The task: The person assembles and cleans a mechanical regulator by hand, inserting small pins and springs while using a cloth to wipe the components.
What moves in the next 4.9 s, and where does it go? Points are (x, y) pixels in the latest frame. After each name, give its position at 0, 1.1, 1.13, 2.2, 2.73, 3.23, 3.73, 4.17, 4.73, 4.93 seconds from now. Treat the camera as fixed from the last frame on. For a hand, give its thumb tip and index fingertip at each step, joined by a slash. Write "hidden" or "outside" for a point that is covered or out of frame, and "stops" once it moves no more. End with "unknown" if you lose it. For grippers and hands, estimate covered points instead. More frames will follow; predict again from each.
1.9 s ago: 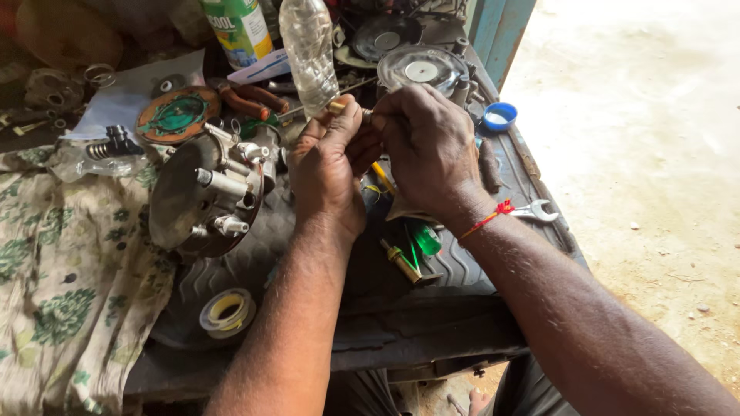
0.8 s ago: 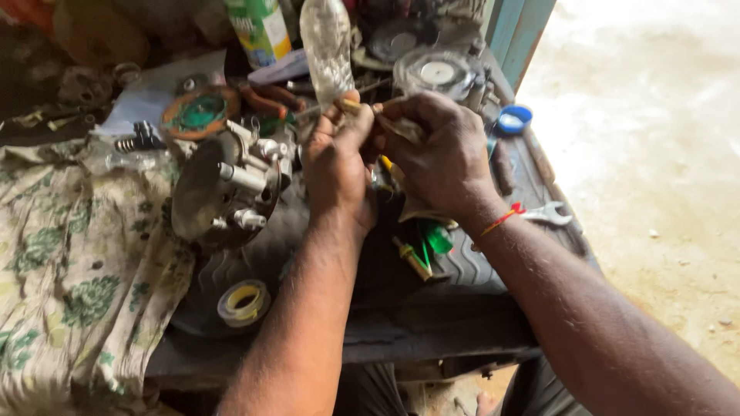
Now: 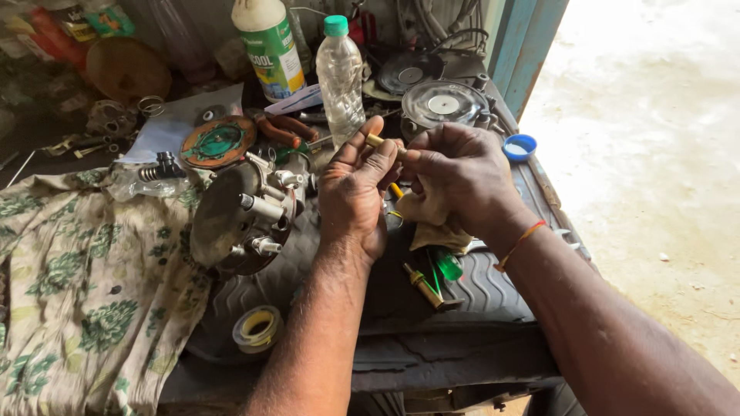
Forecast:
beige wiping cloth: (430, 220) (425, 211) (425, 213) (435, 229) (427, 230) (418, 219) (423, 216) (425, 225) (421, 231) (420, 234)
left hand: (387, 146)/(380, 120) (388, 139)/(368, 123) (387, 140)/(367, 125) (373, 140)/(360, 123) (378, 141)/(373, 137) (387, 145)/(370, 123) (388, 145)/(377, 126) (385, 145)/(380, 125) unknown
right hand: (408, 155)/(410, 150) (404, 150)/(403, 153) (403, 151)/(403, 151) (397, 169)/(401, 148) (400, 154)/(404, 148) (398, 161)/(405, 151) (402, 160)/(420, 146) (399, 168)/(404, 153) unknown

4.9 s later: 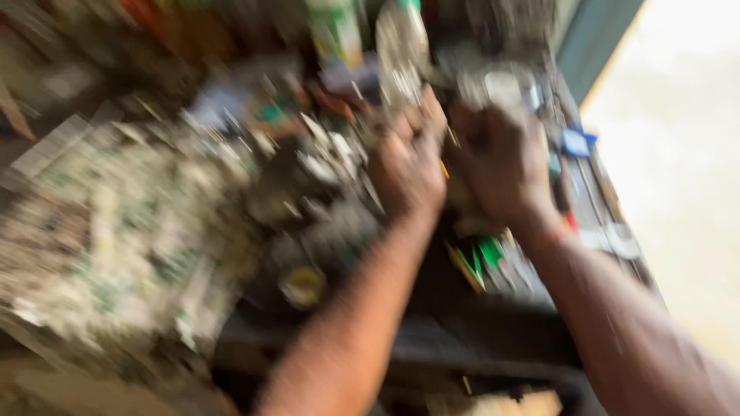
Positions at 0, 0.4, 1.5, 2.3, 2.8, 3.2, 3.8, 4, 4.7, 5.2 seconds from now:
beige wiping cloth: (465, 208) (419, 157) outside outside outside outside outside outside outside outside
left hand: (433, 109)/(427, 129) (443, 135)/(422, 106) (55, 38)/(69, 36) outside outside outside outside outside outside outside
right hand: (448, 145)/(465, 135) (444, 107)/(438, 99) outside outside outside outside outside outside outside outside

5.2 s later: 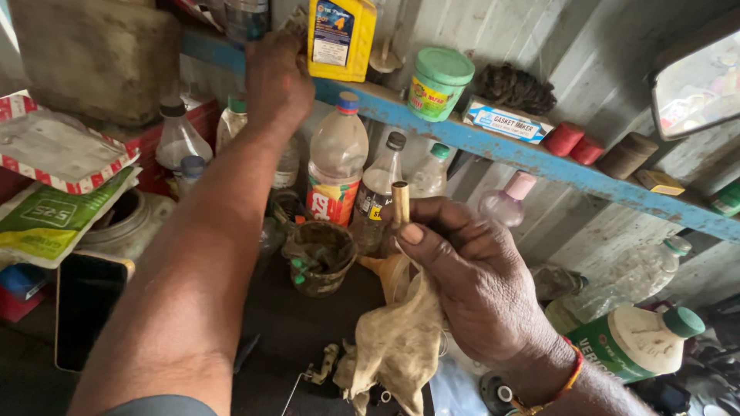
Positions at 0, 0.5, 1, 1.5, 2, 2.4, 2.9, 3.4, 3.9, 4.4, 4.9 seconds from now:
hollow brass tube: (401, 205) (412, 206) (407, 203) (411, 208) (415, 212) (469, 203) outside outside outside outside outside
beige wiping cloth: (395, 342) (400, 339) (404, 337) (409, 338) (411, 342) (436, 335) (660, 385) outside outside outside outside
yellow oil bottle: (340, 35) (340, 35) (340, 35) (340, 35) (322, 150) (345, 269) stops
dark grey metal plunger pin: hidden hidden hidden hidden hidden hidden hidden (474, 406) outside outside outside
left hand: (298, 60)/(301, 44) (301, 54)/(304, 39) (306, 55)/(309, 46) (304, 52)/(308, 44) (293, 56)/(297, 50) (286, 34)/(292, 26) (285, 153)/(285, 153) outside/(461, 402) outside outside outside
right hand: (408, 232)/(389, 216) (417, 234)/(398, 217) (414, 230)/(395, 215) (418, 235)/(398, 222) (424, 236)/(403, 224) (480, 226)/(455, 221) outside/(699, 226) outside outside outside outside

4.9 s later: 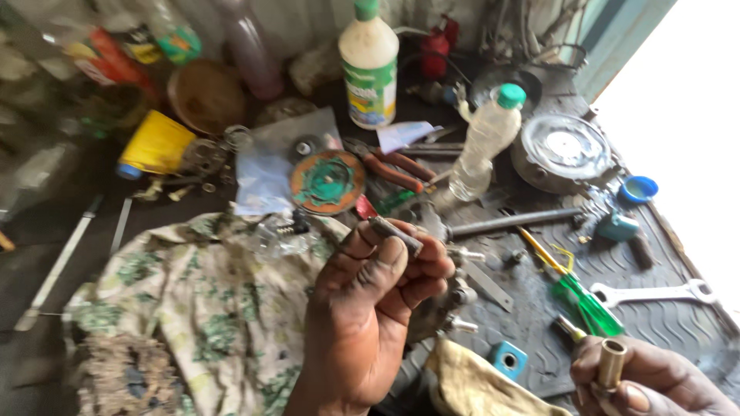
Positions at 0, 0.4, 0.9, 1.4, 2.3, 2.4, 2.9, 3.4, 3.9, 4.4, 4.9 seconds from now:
hollow brass tube: (610, 365) (621, 359) (631, 340) (678, 378) (673, 333) (687, 337) (641, 302) (615, 304) (629, 372) (658, 353) (675, 351)
beige wiping cloth: (480, 387) (558, 411) (596, 390) (663, 407) outside outside (672, 374) (647, 376) (661, 415) (654, 403) (664, 401)
dark grey metal plunger pin: (397, 236) (553, 306) (663, 249) (655, 251) (643, 256) stops
left hand: (391, 245)/(408, 236) (571, 331)/(560, 298) (680, 274)/(662, 269) (642, 258)/(612, 239) outside/(606, 412) outside/(642, 404) (646, 309)/(635, 290) (613, 308)/(611, 302) (620, 387)/(601, 329) (647, 387)/(576, 307) (679, 398)/(599, 345)
right hand: (626, 387)/(592, 366) (638, 381)/(606, 360) (658, 370)/(619, 351) (707, 402)/(666, 382) (686, 358)/(653, 343) (700, 356)/(666, 340) (671, 324)/(683, 306) (651, 328)/(653, 307) (656, 397)/(628, 375) (663, 379)/(647, 358) (683, 355)/(656, 355)

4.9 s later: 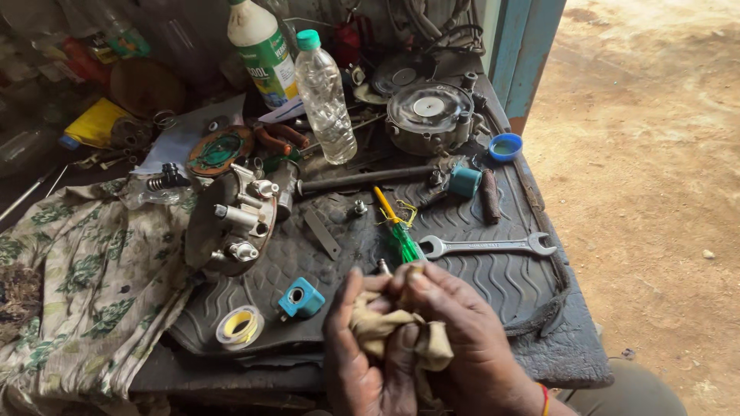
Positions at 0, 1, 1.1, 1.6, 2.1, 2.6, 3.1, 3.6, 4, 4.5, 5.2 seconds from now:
hollow brass tube: (414, 275) hidden hidden hidden hidden hidden (442, 342) (444, 345) (413, 353) (422, 305) (374, 298)
beige wiping cloth: (395, 329) (367, 324) (371, 316) (443, 411) (427, 393) (427, 348) (338, 319) (350, 317) (344, 312) (399, 355) (396, 364)
left hand: (408, 325)/(350, 270) (332, 310)/(317, 269) (335, 310)/(317, 264) (414, 365)/(412, 334) (382, 402)/(377, 374) (416, 352)/(413, 330) (447, 351)/(430, 314) (467, 367)/(433, 339) (440, 343)/(429, 302) (419, 322)/(408, 301) (379, 314)/(364, 298)
right hand: (417, 278)/(397, 280) (426, 282)/(394, 290) (434, 277)/(399, 275) (410, 404)/(402, 371) (503, 312)/(490, 289) (496, 234)/(489, 218) (471, 351)/(470, 336) (499, 344)/(493, 328) (485, 313)/(485, 294) (449, 229)/(450, 223) (432, 185)/(425, 183)

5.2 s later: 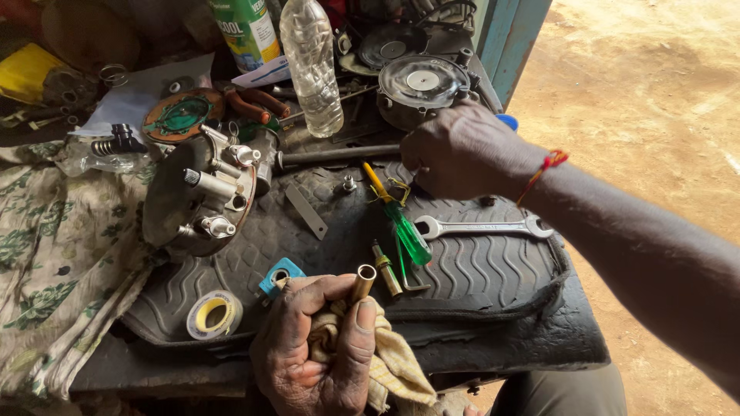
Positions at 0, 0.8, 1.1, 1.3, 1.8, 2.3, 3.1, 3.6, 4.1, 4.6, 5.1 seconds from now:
beige wiping cloth: (387, 358) (378, 366) (384, 373) (389, 365) (388, 360) stops
right hand: (420, 163)/(411, 161) (363, 248)/(360, 223) (345, 205)/(345, 183) (398, 158)/(401, 149) (423, 154)/(421, 156) (448, 169)/(408, 145) (438, 189)/(390, 150) (457, 162)/(398, 134) (449, 177)/(392, 147) (446, 185)/(390, 153) (440, 193)/(388, 159)

